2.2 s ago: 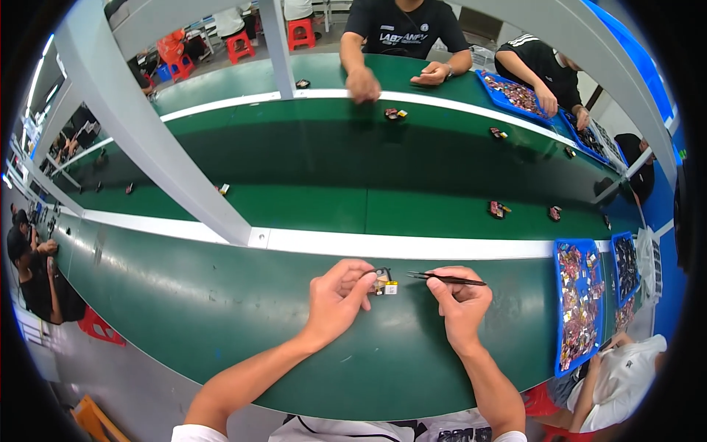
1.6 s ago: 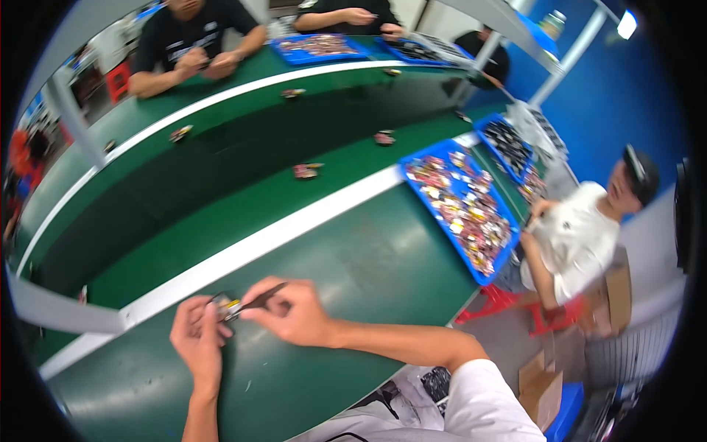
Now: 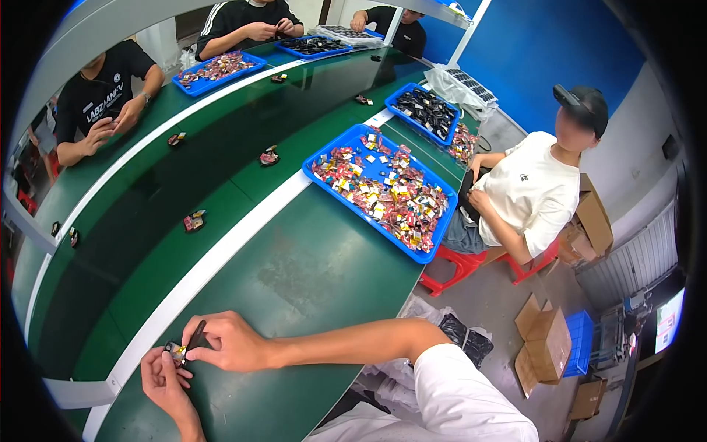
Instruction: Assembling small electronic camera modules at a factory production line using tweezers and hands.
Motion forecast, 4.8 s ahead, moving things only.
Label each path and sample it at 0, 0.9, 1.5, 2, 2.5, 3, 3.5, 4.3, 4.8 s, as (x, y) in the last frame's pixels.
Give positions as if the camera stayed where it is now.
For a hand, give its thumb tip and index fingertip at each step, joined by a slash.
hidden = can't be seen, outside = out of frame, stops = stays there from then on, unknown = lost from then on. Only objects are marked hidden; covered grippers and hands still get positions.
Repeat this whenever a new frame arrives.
black tweezers: (194, 338) (197, 335) (220, 308) (221, 311) (219, 307) (222, 307) (225, 315) (230, 320) (233, 317)
small black camera module with battery: (175, 352) (169, 333) (183, 341) (187, 341) (189, 342) (190, 341) (193, 340) (194, 338) (199, 335)
left hand: (163, 352)/(163, 350) (152, 336)/(156, 335) (184, 333)/(181, 327) (192, 333)/(189, 327) (196, 335)/(192, 327) (193, 333)/(194, 325) (195, 335)/(199, 325) (194, 332)/(199, 322) (199, 330)/(203, 322)
right hand: (193, 354)/(189, 341) (194, 356)/(190, 344) (210, 324)/(210, 312) (215, 328)/(213, 317) (211, 324)/(211, 314) (214, 327)/(214, 315) (214, 331)/(216, 324) (216, 335)/(218, 329) (221, 333)/(222, 324)

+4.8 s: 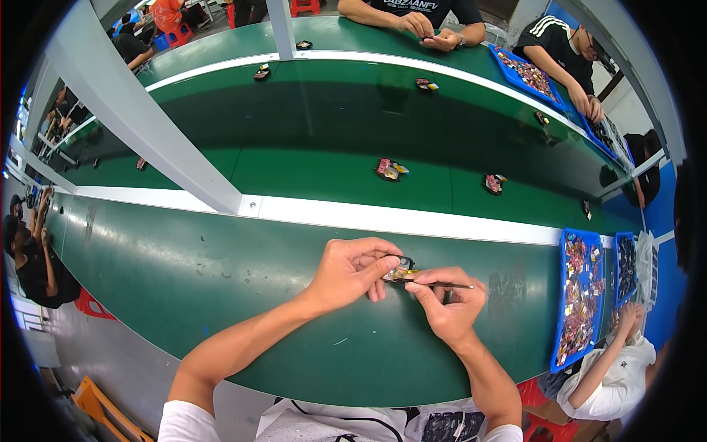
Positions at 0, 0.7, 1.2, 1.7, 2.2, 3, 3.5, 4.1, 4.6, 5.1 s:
black tweezers: (437, 284) (444, 285) (443, 301) (442, 285) (434, 277) (453, 259) (460, 272) (466, 266) (474, 263) (477, 266)
small black camera module with battery: (400, 270) (416, 269) (430, 271) (430, 248) (378, 211) (298, 157) stops
small black camera module with battery: (390, 170) (390, 170) (390, 170) (390, 170) (390, 170) (442, 255) (449, 261) (460, 264) (469, 267) (475, 266)
left hand: (392, 261)/(398, 256) (403, 261)/(407, 255) (410, 264)/(414, 254) (388, 227)/(390, 219) (315, 132)/(307, 126) (413, 235)/(408, 232) (421, 248)/(417, 243) (428, 254)/(425, 246) (434, 258)/(433, 247) (435, 256)/(441, 243)
right hand: (410, 282)/(422, 279) (419, 283)/(428, 279) (423, 287)/(426, 289) (425, 277)/(434, 277) (418, 273)/(428, 272) (437, 266)/(444, 257) (442, 269)/(452, 267) (449, 265)/(458, 261) (457, 263)/(463, 259) (459, 267)/(467, 262)

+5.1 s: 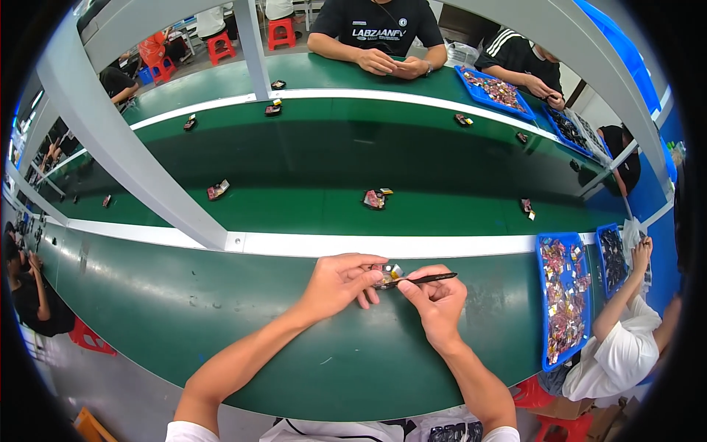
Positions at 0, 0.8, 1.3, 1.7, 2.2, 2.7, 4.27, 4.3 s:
black tweezers: (422, 280) (433, 290) (439, 289) (440, 293) (448, 301) (456, 289) (498, 242) (502, 243)
small black camera module with battery: (388, 275) (401, 278) (407, 278) (412, 279) (419, 279) (414, 273) (265, 176) (265, 176)
small black camera module with battery: (376, 199) (376, 199) (376, 199) (376, 199) (376, 199) (376, 199) (321, 200) (327, 198)
left hand: (377, 274)/(385, 261) (391, 272)/(400, 264) (397, 270)/(404, 264) (402, 272)/(410, 265) (410, 279)/(416, 265) (407, 273)/(411, 262) (312, 187)/(309, 192) (315, 189)/(314, 194)
right hand: (402, 283)/(411, 277) (412, 289)/(419, 287) (419, 288)/(428, 283) (421, 292)/(429, 288) (426, 294)/(432, 295) (438, 282)/(444, 282) (488, 239)/(489, 237) (492, 238)/(493, 237)

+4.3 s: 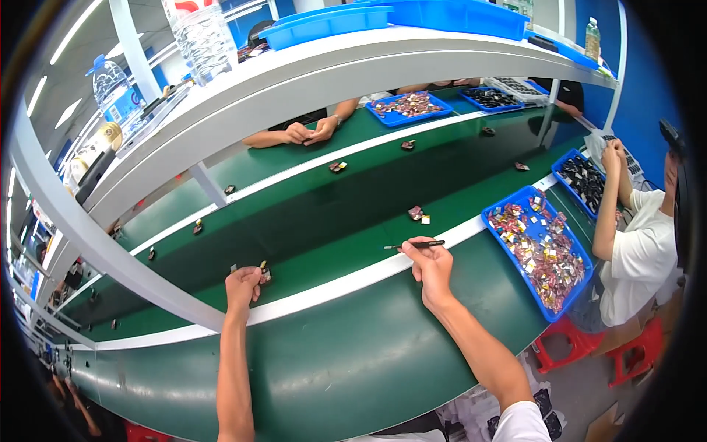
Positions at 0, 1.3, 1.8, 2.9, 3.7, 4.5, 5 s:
black tweezers: (418, 245) (391, 277) (396, 267) (386, 288) (386, 289) (385, 305) (382, 308)
small black camera module with battery: (263, 273) (332, 303) (339, 303) (344, 308) (347, 308) stops
left hand: (262, 268)/(264, 273) (347, 301)/(347, 305) (347, 304)/(348, 306) (354, 308)/(353, 309) (352, 307)/(356, 306) (347, 307)/(355, 301) (345, 305)/(353, 300)
right hand: (404, 246)/(407, 244) (381, 285)/(385, 276) (384, 277)/(390, 273) (374, 304)/(378, 297) (372, 303)/(377, 296) (368, 312)/(373, 308) (366, 314)/(370, 310)

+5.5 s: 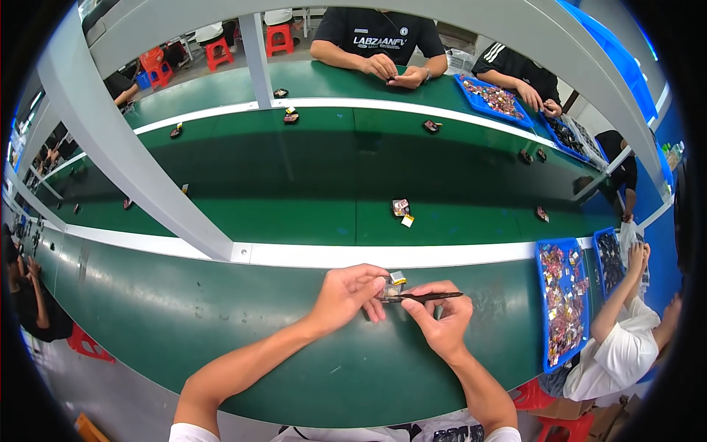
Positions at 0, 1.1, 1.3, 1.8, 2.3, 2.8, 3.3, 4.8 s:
black tweezers: (426, 297) (419, 315) (417, 319) (397, 307) (398, 297) (392, 296) (408, 298) (433, 284)
small black camera module with battery: (392, 287) (403, 287) (405, 291) (448, 290) (465, 280) (278, 187) (243, 192) (243, 192)
small black camera module with battery: (401, 209) (401, 209) (401, 209) (401, 209) (401, 209) (401, 209) (350, 209) (398, 281)
left hand: (381, 281)/(389, 278) (386, 290)/(391, 278) (386, 291)/(390, 281) (374, 282)/(375, 273) (347, 244)/(349, 237) (244, 178)/(238, 171) (341, 194)/(338, 185) (391, 277)/(389, 273)
right hand: (405, 301)/(415, 293) (400, 308)/(402, 308) (401, 308)/(400, 310) (388, 304)/(392, 302) (391, 297)/(400, 295) (384, 295)/(393, 293) (398, 296)/(406, 294) (415, 288)/(423, 281)

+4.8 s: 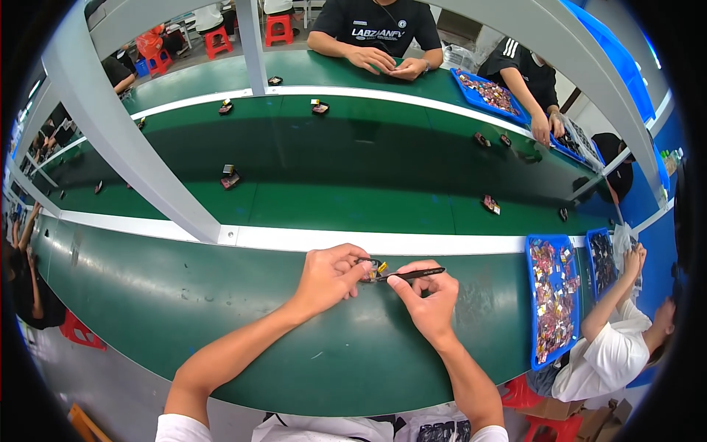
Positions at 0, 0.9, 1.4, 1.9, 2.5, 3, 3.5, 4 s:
black tweezers: (412, 274) (413, 271) (414, 270) (411, 277) (413, 281) (411, 290) (415, 283) (412, 289)

